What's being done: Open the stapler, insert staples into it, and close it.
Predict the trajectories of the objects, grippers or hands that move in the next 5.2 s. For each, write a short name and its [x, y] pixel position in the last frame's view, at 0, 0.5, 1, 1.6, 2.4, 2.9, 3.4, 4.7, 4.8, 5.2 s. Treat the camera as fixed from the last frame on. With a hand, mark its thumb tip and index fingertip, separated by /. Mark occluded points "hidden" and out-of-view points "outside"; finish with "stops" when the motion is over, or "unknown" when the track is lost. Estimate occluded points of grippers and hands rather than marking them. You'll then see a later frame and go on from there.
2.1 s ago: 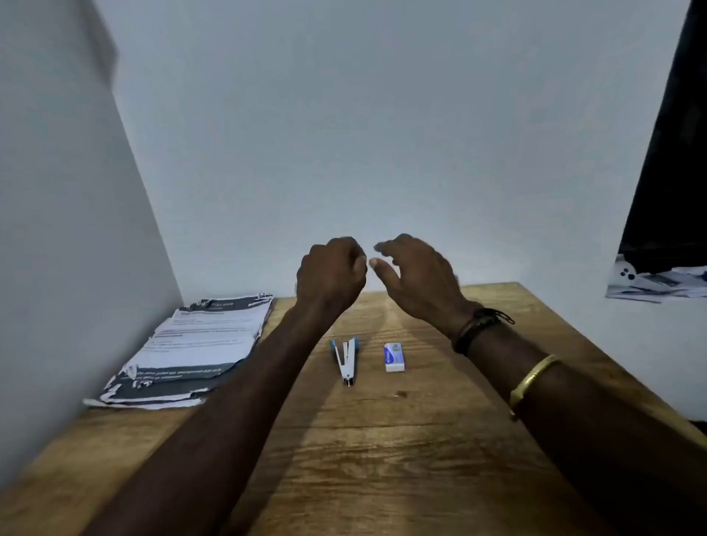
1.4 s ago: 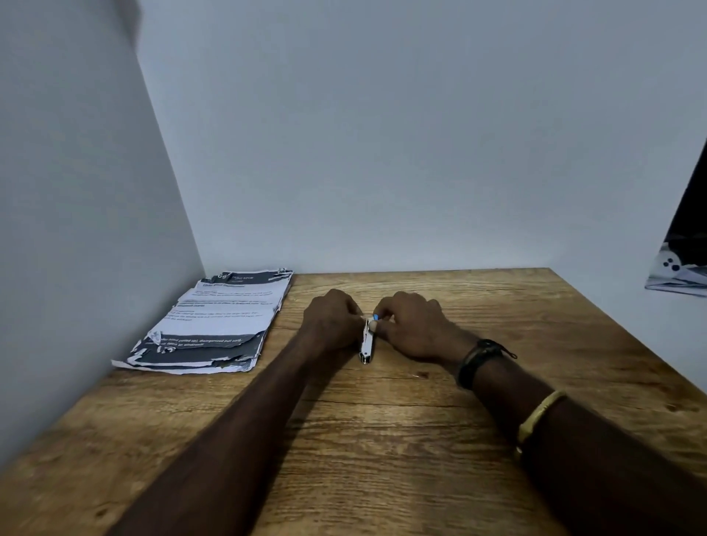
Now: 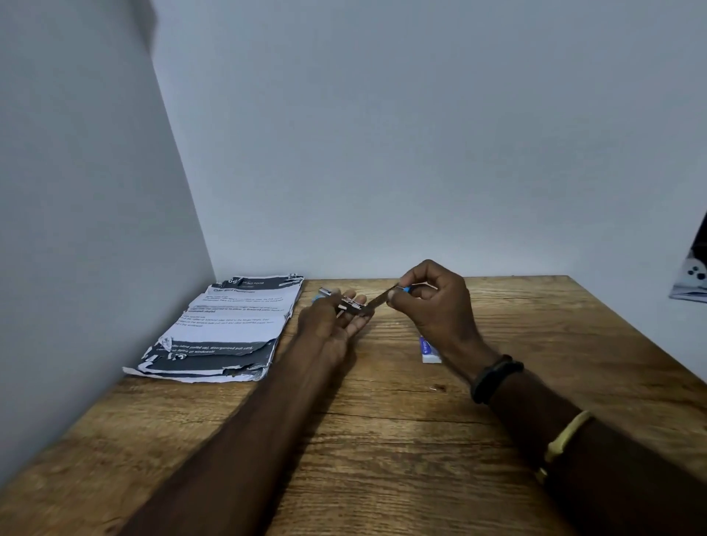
silver stapler with blue tips: [362, 307] [359, 325] [379, 332] [380, 335] [384, 316] [379, 305] [381, 303] [383, 327] [383, 330] [384, 334]
left hand: [347, 301]/[346, 292] [371, 293]/[381, 295] [395, 306]/[395, 321] [389, 309]/[397, 320] [388, 327]/[390, 315] [388, 309]/[386, 304] [387, 308]/[386, 305] [377, 335]/[368, 337] [377, 338]/[368, 340] [379, 342]/[371, 338]
right hand: [392, 296]/[402, 289] [389, 288]/[392, 285] [401, 297]/[399, 301] [402, 308]/[401, 307] [421, 294]/[421, 297] [421, 301]/[411, 295] [423, 303]/[406, 288] [405, 335]/[410, 338] [405, 335]/[412, 339] [413, 328]/[429, 332]

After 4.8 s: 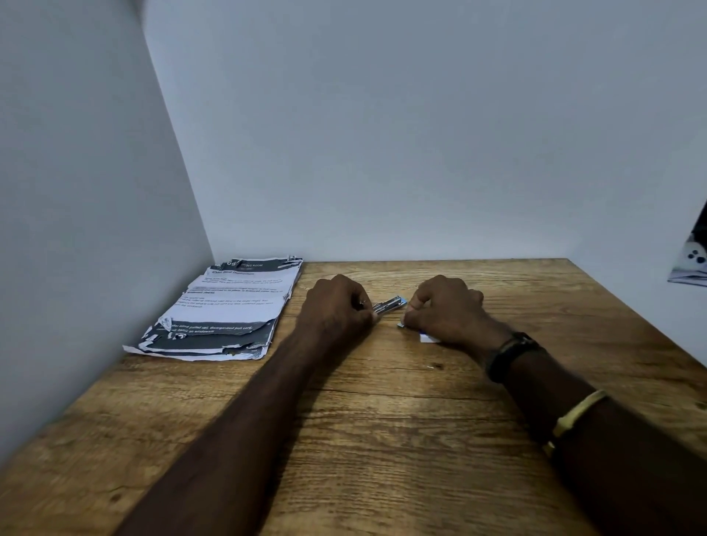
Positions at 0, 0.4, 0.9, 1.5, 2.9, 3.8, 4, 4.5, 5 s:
silver stapler with blue tips: [381, 308] [382, 312] [364, 316] stops
small blue staple box: [428, 337] [428, 337] [411, 289] [386, 275] [369, 271] [362, 270] [363, 271] [366, 274] [375, 277]
short strip of staples: [400, 325] [402, 323] [402, 323] [402, 323] [402, 323] [402, 323] [402, 323] [403, 274] hidden
short strip of staples: hidden hidden hidden hidden [392, 280] [420, 318] stops
left hand: [375, 318]/[366, 320] [377, 322]/[369, 317] [376, 261]/[373, 259] [392, 276]/[373, 273] [369, 272]/[358, 276] [362, 267]/[352, 273] [364, 268]/[352, 274] [366, 272]/[352, 277] [374, 277]/[365, 276]
right hand: [403, 315]/[411, 319] [411, 308]/[427, 312] [410, 275]/[418, 281] [394, 267]/[396, 278] [398, 282]/[393, 276] [427, 313]/[419, 308] [408, 317]/[392, 306] [411, 272]/[406, 273] [401, 281]/[396, 281]

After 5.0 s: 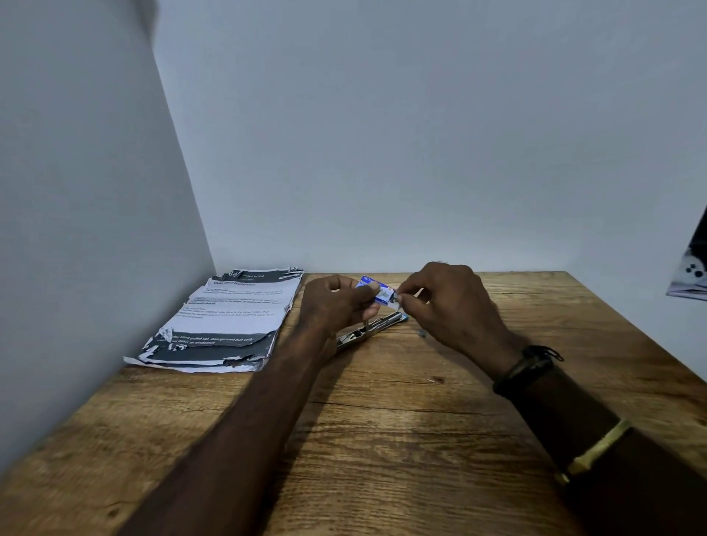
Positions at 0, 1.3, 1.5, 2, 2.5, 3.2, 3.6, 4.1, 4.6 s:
silver stapler with blue tips: [366, 330] [366, 330] [366, 330] [366, 330] [366, 330] [383, 323] [383, 324] [384, 319] [385, 312]
small blue staple box: [377, 291] [383, 291] [384, 291] [387, 290] [396, 347] stops
short strip of staples: [422, 334] [422, 334] [422, 334] [422, 334] [422, 334] [422, 334] [419, 334] [407, 314] [396, 311]
left hand: [376, 291]/[367, 289] [382, 291]/[371, 286] [384, 289]/[374, 282] [392, 288]/[387, 292] [385, 304]/[370, 300] [372, 330]/[367, 322] [372, 330]/[366, 319] [380, 321]/[376, 314] [391, 313]/[389, 303]
right hand: [402, 295]/[397, 294] [408, 300]/[408, 283] [407, 300]/[409, 286] [395, 298]/[404, 294] [409, 356]/[409, 346] [430, 328]/[425, 333] [430, 330]/[422, 334] [406, 315]/[408, 314] [402, 309]/[401, 305]

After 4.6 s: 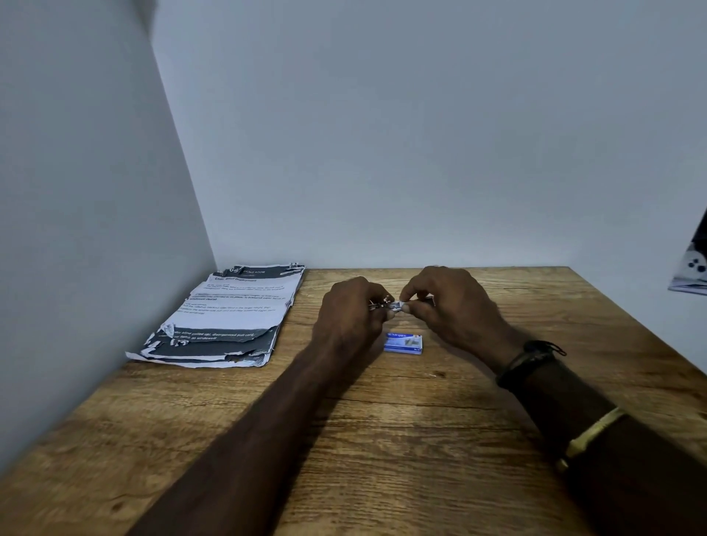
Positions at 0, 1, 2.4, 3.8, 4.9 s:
silver stapler with blue tips: [387, 306] [389, 302] [401, 301] [403, 286] [400, 300]
left hand: [392, 307]/[390, 297] [390, 306]/[389, 295] [382, 302]/[396, 297] [405, 302]/[411, 301] [373, 293]/[376, 294]
right hand: [403, 303]/[402, 300] [408, 308]/[405, 303] [419, 295]/[416, 291] [401, 290]/[407, 270] [386, 310]/[397, 292]

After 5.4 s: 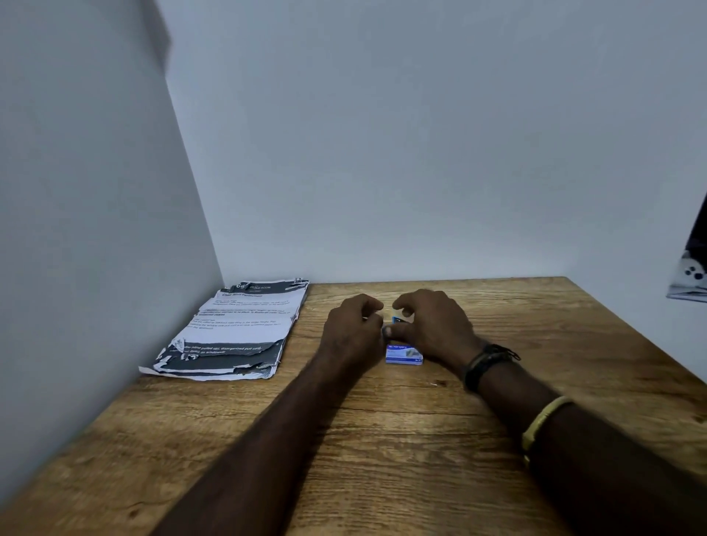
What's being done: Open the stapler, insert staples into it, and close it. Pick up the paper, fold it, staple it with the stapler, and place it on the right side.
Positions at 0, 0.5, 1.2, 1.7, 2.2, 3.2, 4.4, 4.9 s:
silver stapler with blue tips: [398, 322] [398, 322] [398, 322] [398, 322] [398, 322] [398, 322] [398, 322] [419, 324]
printed paper sheet with dark bands: [240, 322] [240, 322] [248, 311] [245, 286] [319, 270] [418, 306] [390, 294] [390, 296]
left hand: [376, 312]/[379, 304] [299, 288]/[294, 303] [252, 309]/[258, 301] [232, 280]/[236, 269] [297, 264]/[297, 254] [364, 291]/[364, 283] [357, 294]/[354, 269] [362, 300]/[345, 274]
right hand: [381, 326]/[394, 301] [309, 296]/[306, 297] [279, 302]/[289, 295] [286, 283]/[289, 281] [367, 276]/[367, 275] [461, 286]/[460, 275] [438, 305]/[438, 303] [428, 325]/[430, 320]

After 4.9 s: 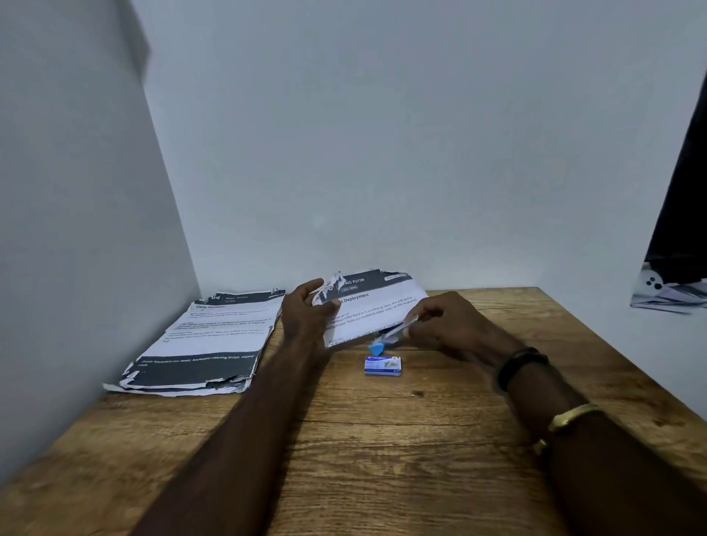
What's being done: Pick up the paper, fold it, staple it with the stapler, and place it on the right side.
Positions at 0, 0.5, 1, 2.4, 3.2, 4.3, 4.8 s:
silver stapler with blue tips: [394, 334] [407, 297] [365, 269] [376, 265] [386, 346] [371, 342] [371, 342]
printed paper sheet with dark bands: [368, 306] [365, 316] [384, 327] [390, 334] [361, 290] [497, 287] [494, 298]
left hand: [341, 310]/[324, 285] [353, 311]/[339, 291] [355, 301]/[351, 282] [357, 301]/[359, 304] [327, 303]/[316, 281] [477, 304]/[452, 285] [468, 314]/[454, 307]
right hand: [405, 335]/[408, 330] [413, 278]/[404, 282] [365, 275]/[359, 265] [373, 270]/[373, 261] [383, 343]/[388, 337] [513, 306]/[517, 293] [518, 321]/[505, 326]

